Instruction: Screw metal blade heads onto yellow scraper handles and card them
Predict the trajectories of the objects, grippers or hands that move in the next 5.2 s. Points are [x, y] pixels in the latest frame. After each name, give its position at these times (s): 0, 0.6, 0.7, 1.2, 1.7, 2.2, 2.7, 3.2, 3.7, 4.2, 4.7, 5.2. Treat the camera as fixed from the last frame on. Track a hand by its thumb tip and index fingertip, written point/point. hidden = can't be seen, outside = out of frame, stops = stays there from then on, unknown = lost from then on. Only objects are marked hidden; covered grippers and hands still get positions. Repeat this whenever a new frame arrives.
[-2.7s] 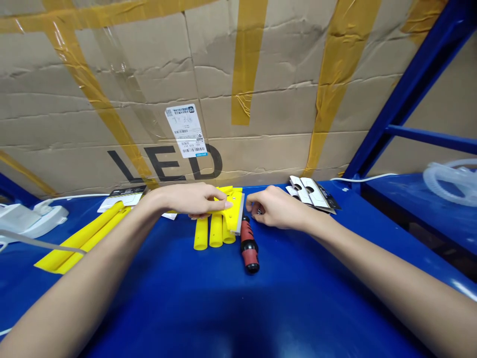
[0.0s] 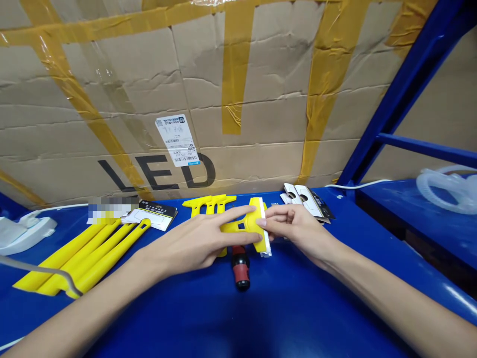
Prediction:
yellow scraper with metal blade: [236, 227] [234, 228] [234, 228] [236, 231] [237, 230] [211, 225] [208, 228] [209, 228] [207, 230] stops
left hand: [216, 238]/[258, 240] [215, 242]/[253, 242] [215, 241]/[255, 240] [218, 243]/[260, 240] [228, 241]/[261, 242] [225, 213]/[227, 199] [219, 215]/[230, 197] [222, 212]/[226, 198] [222, 212]/[222, 198] [224, 214]/[225, 201] stops
right hand: [251, 229]/[257, 225] [255, 226]/[263, 226] [257, 225]/[266, 225] [260, 230]/[265, 222] [261, 228]/[266, 222] [275, 199]/[272, 208] [274, 201]/[273, 211] [285, 205]/[285, 211] [278, 210]/[275, 208] [268, 226]/[261, 229] [262, 230]/[257, 234] [264, 226]/[255, 229]

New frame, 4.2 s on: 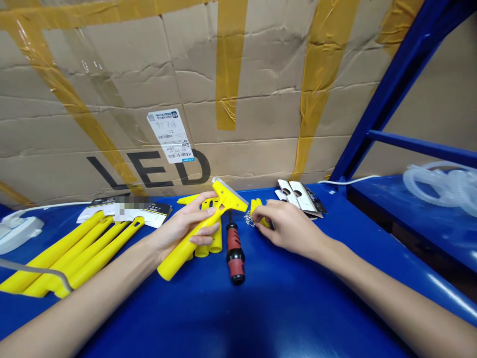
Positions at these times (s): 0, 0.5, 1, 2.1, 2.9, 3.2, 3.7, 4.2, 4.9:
yellow scraper with metal blade: [203, 229] [203, 228] [202, 229] [206, 236] [197, 232] [200, 236] [208, 249] [202, 246] [183, 244]
left hand: [219, 210]/[219, 198] [218, 213]/[219, 197] [218, 213]/[219, 198] [226, 220]/[227, 205] [214, 214]/[216, 199] [219, 220]/[221, 203] [233, 232]/[233, 218] [225, 224]/[226, 207] [196, 222]/[198, 203]
right hand: [263, 221]/[256, 224] [256, 226]/[252, 229] [259, 222]/[250, 224] [247, 216]/[252, 193] [257, 227]/[249, 227] [251, 211]/[255, 209] [242, 212]/[245, 204] [248, 197]/[254, 194] [226, 249]/[233, 254]

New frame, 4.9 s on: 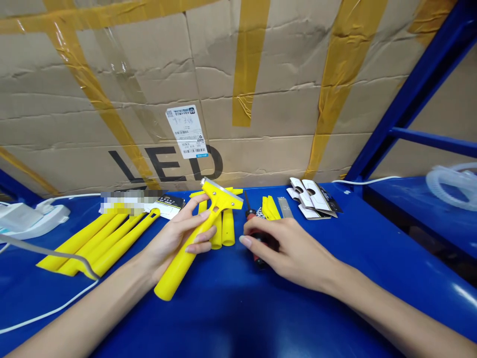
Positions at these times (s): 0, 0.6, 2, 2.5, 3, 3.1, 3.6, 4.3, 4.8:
yellow scraper with metal blade: [200, 235] [205, 241] [204, 241] [203, 244] [204, 242] [204, 242] [203, 240] [201, 241] [207, 249]
red and black screwdriver: [256, 239] [295, 197] [298, 206] [285, 199] [282, 201] [281, 204] [282, 201] [279, 202] [288, 202]
left hand: [213, 214]/[213, 197] [220, 220]/[216, 199] [221, 218]/[216, 198] [223, 213]/[214, 203] [226, 212]/[212, 200] [226, 211]/[212, 199] [224, 212]/[212, 200] [221, 214]/[210, 202] [226, 218]/[216, 206]
right hand: [242, 241]/[247, 247] [300, 193]/[294, 191] [303, 204]/[296, 200] [308, 196]/[302, 188] [304, 188]/[305, 191] [303, 189]/[301, 193] [301, 199]/[302, 189] [296, 201]/[298, 189] [307, 184]/[305, 194]

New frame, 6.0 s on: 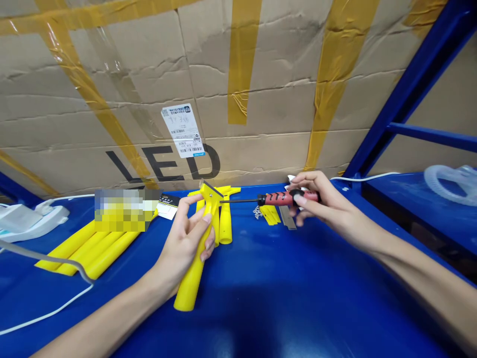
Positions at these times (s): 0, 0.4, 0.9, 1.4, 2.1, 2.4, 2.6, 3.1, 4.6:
red and black screwdriver: [277, 199] [276, 198] [279, 199] [278, 198] [282, 197] [280, 201] [279, 200] [289, 197] [278, 193]
right hand: [294, 193]/[293, 187] [292, 202]/[293, 185] [298, 188]/[298, 190] [297, 194]/[295, 182] [296, 206]/[294, 183] [293, 190]/[290, 195] [290, 197]/[288, 198] [297, 202]/[297, 190] [300, 191]/[301, 184]

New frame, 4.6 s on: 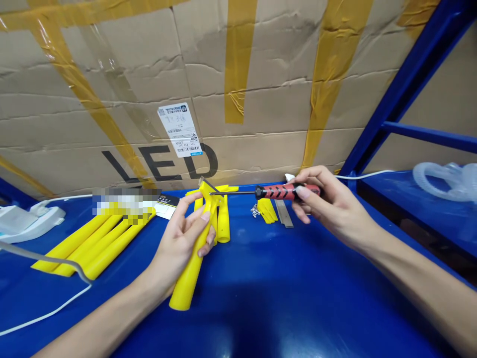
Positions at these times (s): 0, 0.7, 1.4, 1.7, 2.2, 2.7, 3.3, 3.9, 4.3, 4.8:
right hand: [296, 190]/[297, 183] [294, 190]/[293, 184] [292, 192]/[289, 185] [290, 200]/[288, 184] [298, 183]/[293, 190] [299, 181]/[295, 186] [299, 186]/[299, 189] [291, 198]/[295, 186] [291, 199]/[291, 188] [285, 200]/[292, 193]

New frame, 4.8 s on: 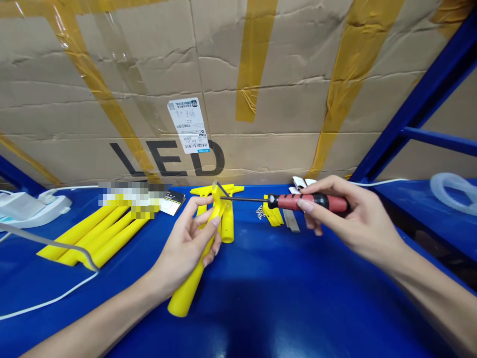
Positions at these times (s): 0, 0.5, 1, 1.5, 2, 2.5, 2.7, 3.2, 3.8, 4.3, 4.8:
yellow scraper with metal blade: [201, 246] [194, 226] [200, 230] [235, 229] [254, 232] [244, 221] [246, 208] [232, 183] [231, 183] [249, 192] [296, 239]
red and black screwdriver: [290, 202] [294, 196] [261, 232] [290, 240] stops
black and white packaging card: hidden [321, 191] [321, 191] [328, 192] [328, 196] [341, 186] [328, 172] [301, 195] [287, 203] [277, 216] [283, 205]
left hand: [227, 215]/[216, 205] [218, 199]/[205, 181] [226, 204]/[211, 187] [260, 201]/[244, 184] [276, 202]/[268, 196] [259, 188]/[272, 199] [251, 179]/[264, 187] [227, 169]/[226, 174] [233, 169]/[229, 174] [254, 187]/[251, 178] [259, 182]/[271, 187]
right hand: [296, 204]/[303, 198] [296, 191]/[293, 192] [261, 240]/[260, 237] [311, 197]/[312, 195] [321, 200]/[313, 198] [349, 187]/[341, 191] [334, 175]/[331, 173] [305, 187]/[298, 175] [285, 204]/[295, 195] [277, 216]/[268, 196] [284, 211]/[282, 195]

